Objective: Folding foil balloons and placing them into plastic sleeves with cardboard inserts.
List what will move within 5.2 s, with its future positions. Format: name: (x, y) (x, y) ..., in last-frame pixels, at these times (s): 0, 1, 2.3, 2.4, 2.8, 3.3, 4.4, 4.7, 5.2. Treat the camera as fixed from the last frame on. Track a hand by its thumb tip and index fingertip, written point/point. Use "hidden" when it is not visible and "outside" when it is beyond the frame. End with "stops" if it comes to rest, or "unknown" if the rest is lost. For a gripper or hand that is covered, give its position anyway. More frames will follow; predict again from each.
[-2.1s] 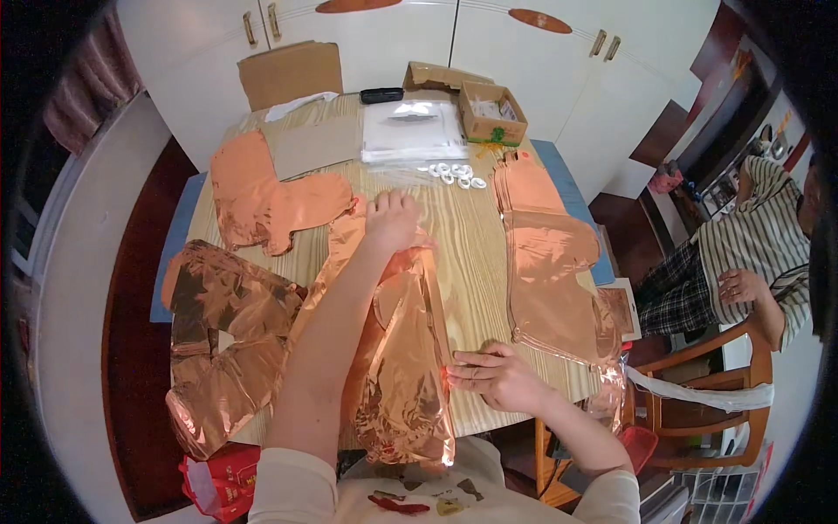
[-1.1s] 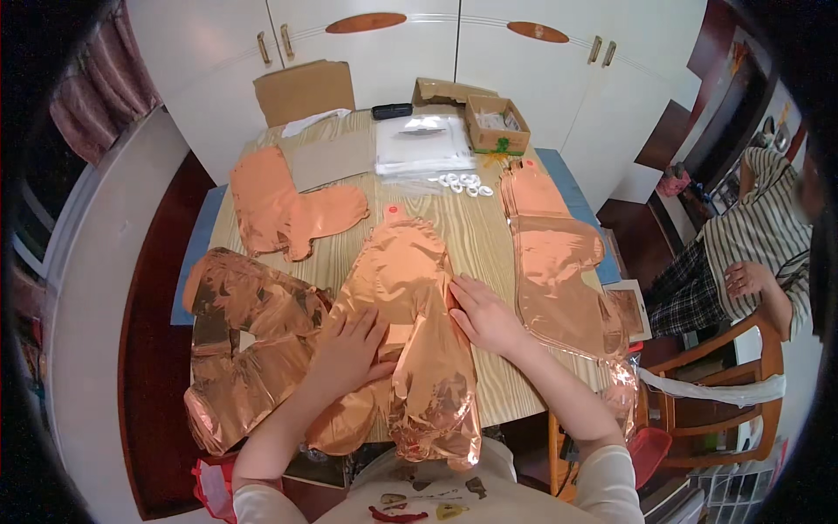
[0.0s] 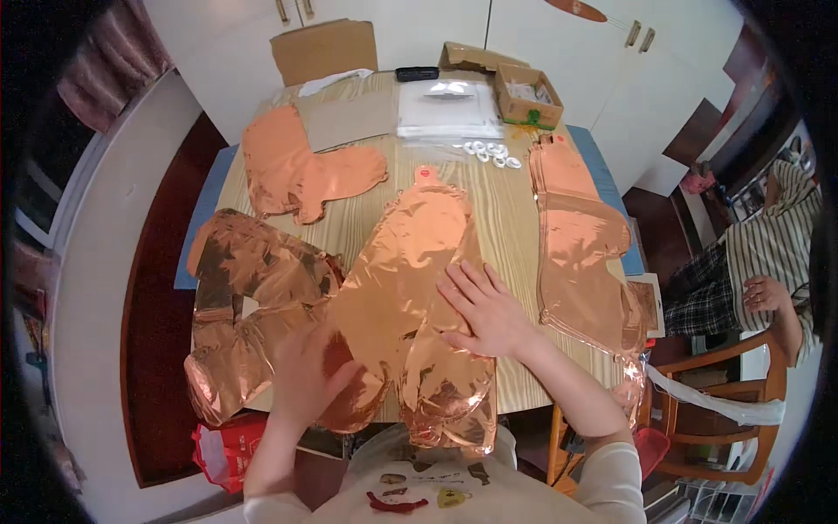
rose-gold foil balloon bundle: (412, 314) (436, 322) (438, 315) stops
left hand: (353, 366)/(332, 329) (394, 412)/(356, 344) (409, 338)/(389, 279) (409, 339)/(390, 280) (411, 338)/(393, 281) (410, 340)/(399, 282) (399, 336)/(396, 280) (404, 334)/(404, 275) (400, 347)/(401, 258)
right hand: (445, 335)/(445, 282) (447, 344)/(449, 284) (455, 238)/(469, 209) (454, 239)/(468, 209) (455, 240)/(464, 211) (455, 239)/(455, 213) (463, 366)/(457, 353) stops

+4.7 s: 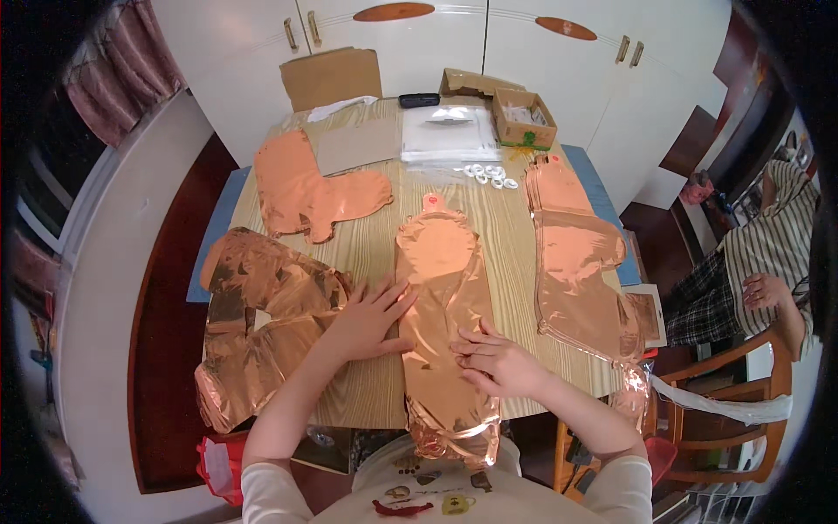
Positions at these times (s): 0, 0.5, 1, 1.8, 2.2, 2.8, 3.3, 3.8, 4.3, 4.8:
right hand: (467, 374)/(464, 366) (468, 376)/(461, 362) (430, 404)/(407, 383) (430, 412)/(406, 397) (428, 412)/(405, 394) (445, 384)/(428, 351) (446, 383)/(431, 354) (446, 384)/(436, 361) (425, 376)/(409, 351) (428, 415)/(406, 388)

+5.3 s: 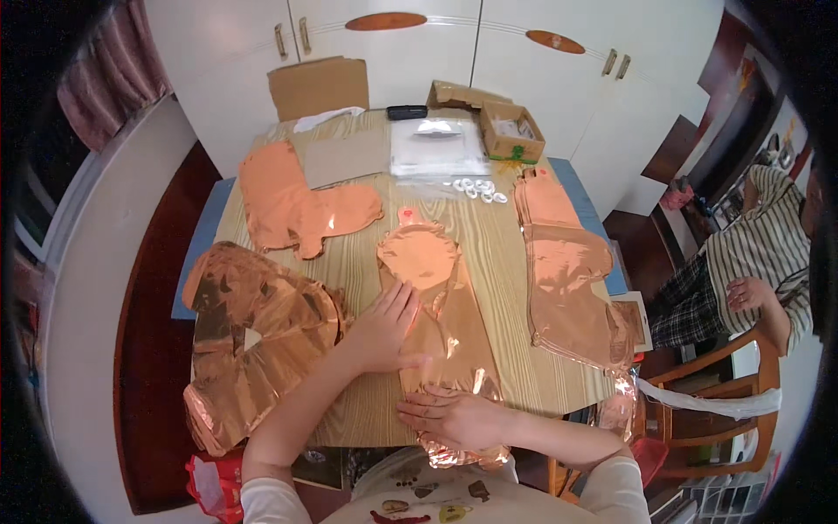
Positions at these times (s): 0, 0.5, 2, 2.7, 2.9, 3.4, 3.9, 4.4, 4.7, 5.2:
left hand: (427, 360)/(412, 291) (429, 366)/(424, 305) (430, 373)/(442, 333) (429, 370)/(443, 331) (427, 372)/(441, 326) (467, 344)/(468, 296) (459, 316)/(447, 247) (462, 318)/(448, 246) (463, 318)/(447, 246) (471, 302)/(449, 245)
right hand: (426, 439)/(402, 416) (467, 339)/(457, 320) (449, 276)/(444, 248) (469, 388)/(465, 347) (465, 389)/(463, 348) (464, 393)/(461, 355) (462, 391)/(458, 353) (485, 360)/(476, 331) (495, 377)/(485, 355) (499, 386)/(489, 367)

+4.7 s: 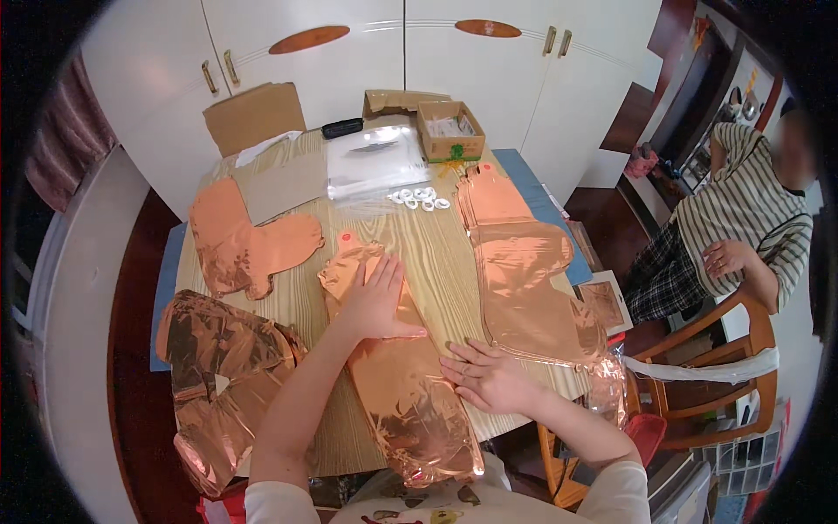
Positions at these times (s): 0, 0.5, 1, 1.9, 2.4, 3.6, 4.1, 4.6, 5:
rose-gold foil balloon bundle: (395, 360) (398, 358) (401, 353) (401, 353) (401, 353) (401, 353) (401, 353) (416, 416) (418, 418)
gray cardboard insert: (285, 187) (285, 187) (285, 187) (287, 184) (300, 213) (390, 354) (392, 352) (389, 358) (389, 361)
left hand: (421, 334)/(394, 262) (427, 316)/(397, 260) (373, 276)/(351, 233) (276, 215)/(271, 212) (261, 268)/(259, 264) (367, 420)/(372, 393) (368, 433)/(371, 385) (377, 481)/(379, 412) (386, 480)/(372, 412)
right hand: (459, 390)/(446, 369) (465, 398)/(452, 381) (469, 395)/(459, 376) (473, 399)/(461, 385) (469, 399)/(458, 382) (473, 428)/(457, 412) (473, 457)/(451, 393) (470, 448)/(446, 395) (475, 451)/(443, 406)

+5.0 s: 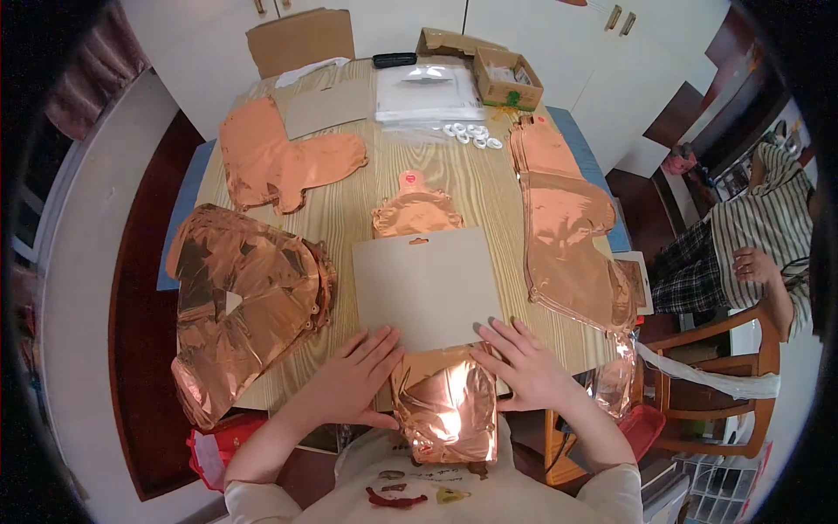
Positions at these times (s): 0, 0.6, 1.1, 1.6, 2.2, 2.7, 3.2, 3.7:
rose-gold foil balloon bundle: (437, 362) (442, 363) (442, 363) (425, 283) (424, 283) (422, 293) (420, 305) (420, 302)
gray cardboard insert: (427, 290) (426, 289) (426, 290) (470, 260) (473, 262) (475, 275) (477, 292) (473, 289)
left hand: (398, 425)/(395, 347) (395, 415)/(406, 354) (392, 378)/(400, 350) (396, 331)/(385, 324) (397, 324)/(382, 320) (392, 336)/(375, 331) (467, 427)/(452, 369) (459, 426)/(457, 358)
right hand: (494, 405)/(472, 350) (494, 387)/(466, 353) (482, 351)/(488, 335) (471, 318)/(479, 302) (472, 314)/(483, 298) (470, 331)/(483, 298) (468, 346)/(480, 314) (470, 334)/(480, 295)

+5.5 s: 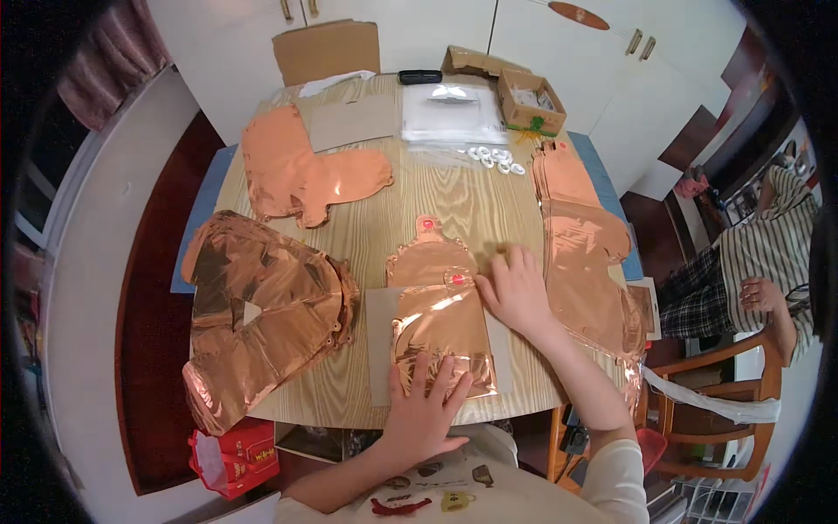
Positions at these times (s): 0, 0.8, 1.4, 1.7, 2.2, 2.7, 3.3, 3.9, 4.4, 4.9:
rose-gold foil balloon bundle: (437, 321) (441, 321) (431, 315) (430, 319) (442, 305) (441, 319) (440, 320) (436, 295) (432, 290) (435, 282)
gray cardboard insert: (492, 334) (537, 233) (536, 249) (536, 249) (536, 249) (528, 251) (540, 223) (424, 392) (436, 381) (439, 369)
left hand: (462, 439)/(467, 378) (463, 432)/(470, 378) (459, 433)/(467, 379) (460, 434)/(468, 381) (461, 435)/(469, 379) (464, 434)/(469, 377) (470, 441)/(465, 378) (460, 425)/(445, 380) (475, 418)/(467, 368) (483, 405)/(471, 353)
right hand: (480, 281)/(491, 255) (595, 210)/(599, 203) (436, 352)/(433, 310) (439, 346)/(456, 294) (398, 334)/(394, 304) (509, 236)/(537, 200) (585, 183)/(583, 183) (429, 348)/(432, 335) (461, 293)/(455, 270) (467, 285)/(464, 249)

